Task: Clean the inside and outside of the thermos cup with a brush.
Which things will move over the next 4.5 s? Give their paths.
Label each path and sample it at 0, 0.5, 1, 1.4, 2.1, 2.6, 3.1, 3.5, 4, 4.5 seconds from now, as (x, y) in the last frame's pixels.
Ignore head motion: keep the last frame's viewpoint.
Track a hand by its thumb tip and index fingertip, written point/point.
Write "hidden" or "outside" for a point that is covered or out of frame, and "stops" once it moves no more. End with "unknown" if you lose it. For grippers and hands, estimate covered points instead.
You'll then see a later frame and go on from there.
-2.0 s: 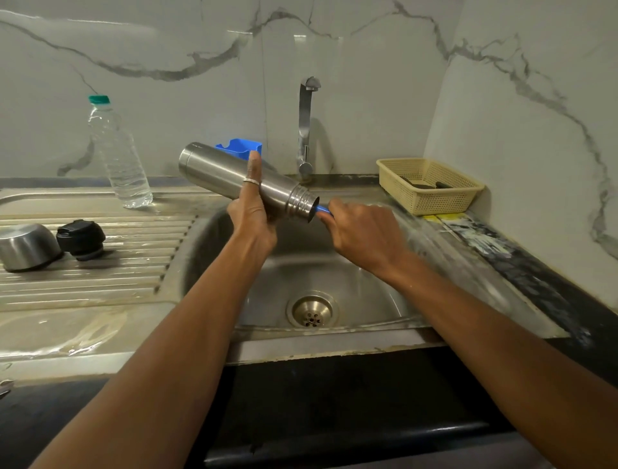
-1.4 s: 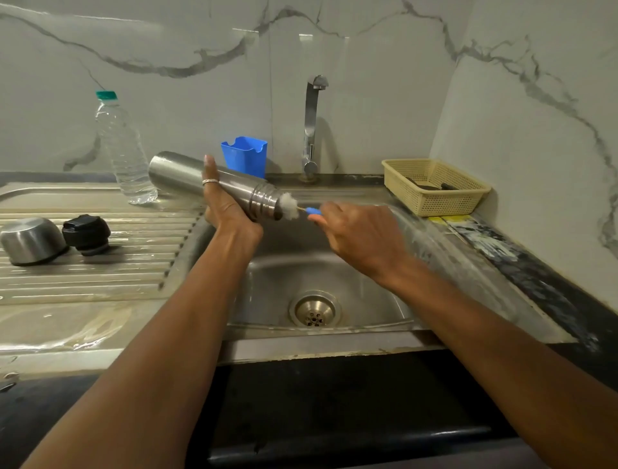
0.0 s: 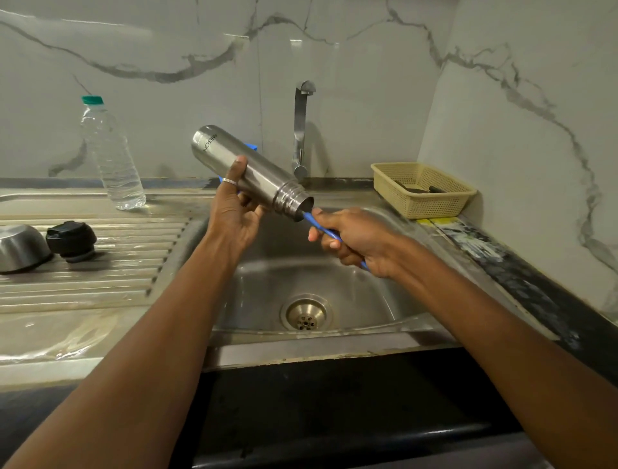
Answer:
stainless steel thermos: (251, 172) (246, 176) (243, 181) (246, 188) (211, 190) (218, 191) (213, 188) (215, 192) (219, 187) (233, 187)
left hand: (251, 163)/(255, 172) (246, 168)/(246, 175) (250, 164)/(249, 176) (244, 170)/(249, 184) (233, 172)/(230, 180) (235, 173)/(230, 184) (231, 171)/(227, 181) (232, 174)/(226, 187) (238, 174)/(237, 180) (253, 174)/(248, 182)
right hand: (318, 205)/(310, 235) (313, 212)/(306, 240) (315, 212)/(330, 226) (316, 219)/(327, 211) (324, 211)/(330, 234) (337, 211)/(342, 232) (337, 210)/(339, 226) (326, 214)/(336, 223) (323, 216)/(322, 242) (317, 215)/(313, 242)

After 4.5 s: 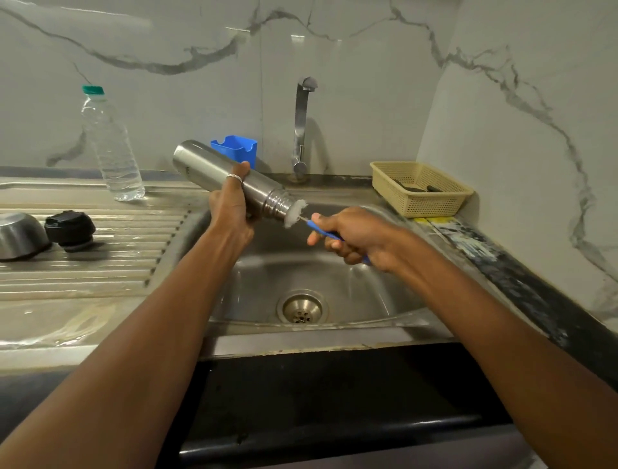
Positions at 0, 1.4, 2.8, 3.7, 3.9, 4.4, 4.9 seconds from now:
stainless steel thermos: (233, 181) (229, 184) (244, 189) (238, 188) (224, 187) (218, 187) (207, 183)
left hand: (253, 168)/(248, 177) (247, 170)/(241, 178) (256, 171)/(248, 184) (250, 171)/(242, 186) (236, 169)/(228, 185) (228, 168)/(218, 191) (218, 168)/(206, 191)
right hand: (315, 211)/(311, 238) (319, 215)/(333, 236) (322, 222)/(328, 221) (304, 224)/(313, 229) (305, 220)/(308, 247) (311, 220)/(323, 236) (324, 227)/(328, 249)

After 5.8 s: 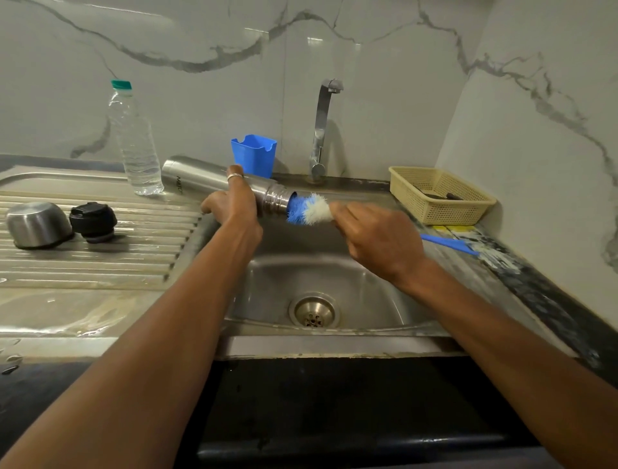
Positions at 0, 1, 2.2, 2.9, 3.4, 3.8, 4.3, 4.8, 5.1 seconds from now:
stainless steel thermos: (228, 187) (242, 181) (248, 178) (259, 187) (254, 185) (253, 183) (258, 175) (248, 178) (255, 173)
blue and white bottle brush: (372, 223) (332, 229) (371, 216) (377, 223) (402, 237) (388, 243) (382, 243) (372, 253) (373, 253)
left hand: (237, 167)/(226, 193) (255, 166)/(238, 187) (258, 160)/(257, 176) (276, 179)/(260, 186) (271, 177)/(251, 188) (269, 171)/(246, 181) (278, 158)/(252, 174) (271, 164)/(243, 178) (278, 161)/(249, 169)
right hand: (344, 220)/(343, 212) (321, 224)/(325, 229) (351, 214)/(371, 206) (349, 225)/(364, 179) (377, 199)/(372, 210) (357, 212)/(365, 204) (352, 206)/(356, 202) (345, 212)/(345, 209) (348, 211)/(351, 212)

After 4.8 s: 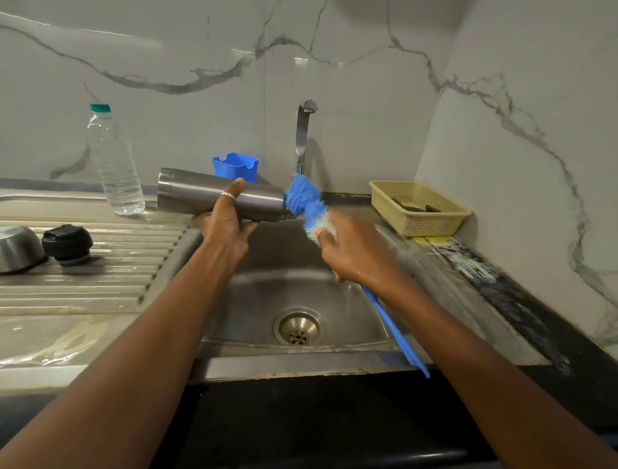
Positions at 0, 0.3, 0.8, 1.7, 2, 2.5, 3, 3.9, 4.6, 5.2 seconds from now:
stainless steel thermos: (227, 196) (233, 191) (229, 197) (224, 197) (215, 201) (216, 201) (215, 204) (216, 196) (213, 197) (208, 199)
blue and white bottle brush: (351, 267) (352, 267) (344, 270) (333, 268) (334, 285) (328, 277) (332, 285) (323, 278) (319, 280) (318, 300)
left hand: (249, 182)/(223, 196) (255, 179)/(229, 187) (241, 190)/(230, 190) (233, 184)/(223, 193) (220, 182)/(209, 198) (219, 176)/(210, 198) (219, 173)/(220, 196) (198, 173)/(211, 195) (228, 180)/(212, 202) (222, 171)/(209, 205)
right hand: (322, 227)/(323, 224) (325, 227)/(329, 227) (318, 228)/(320, 233) (307, 229)/(309, 236) (304, 241)/(304, 248) (303, 235)/(305, 243) (302, 243)/(304, 250) (296, 234)/(301, 235) (295, 238)/(300, 240) (289, 249)/(294, 248)

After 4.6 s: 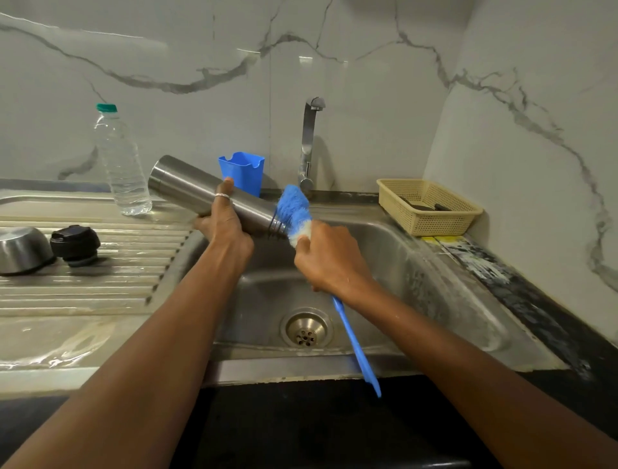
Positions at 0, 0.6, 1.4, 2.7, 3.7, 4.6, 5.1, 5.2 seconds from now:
stainless steel thermos: (219, 197) (214, 199) (215, 199) (236, 196) (272, 220) (313, 240) (326, 227) (329, 229)
blue and white bottle brush: (327, 281) (326, 302) (321, 308) (340, 286) (360, 258) (362, 242) (370, 235) (372, 237)
left hand: (234, 179)/(218, 202) (229, 170)/(215, 205) (220, 181)/(223, 199) (226, 167)/(246, 184) (272, 198)/(278, 195) (284, 178)/(318, 230) (260, 167)/(317, 204) (278, 168)/(312, 195)
right hand: (303, 238)/(307, 240) (297, 250)/(302, 249) (292, 253)/(298, 251) (303, 239)/(308, 239) (313, 221)/(321, 204) (317, 272)/(334, 188) (315, 246)/(350, 188) (313, 245)/(352, 187)

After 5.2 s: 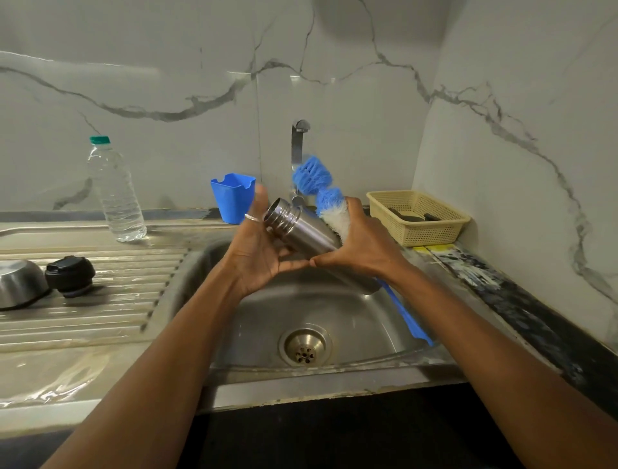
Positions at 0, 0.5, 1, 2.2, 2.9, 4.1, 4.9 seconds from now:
stainless steel thermos: (321, 246) (283, 235) (277, 221) (278, 217) (299, 226) (286, 222) (285, 221)
blue and white bottle brush: (362, 251) (352, 261) (361, 269) (322, 272) (369, 265) (334, 251) (318, 256)
left hand: (267, 190)/(302, 213) (262, 207)/(250, 208) (242, 197)/(236, 201) (235, 196)/(238, 217) (263, 210)/(263, 214) (235, 203)/(245, 211) (233, 203)/(253, 214)
right hand: (305, 263)/(341, 204) (316, 222)/(331, 215) (337, 228)/(337, 221) (290, 236)/(287, 212) (342, 231)/(344, 215) (317, 244)/(296, 208) (299, 257)/(274, 224)

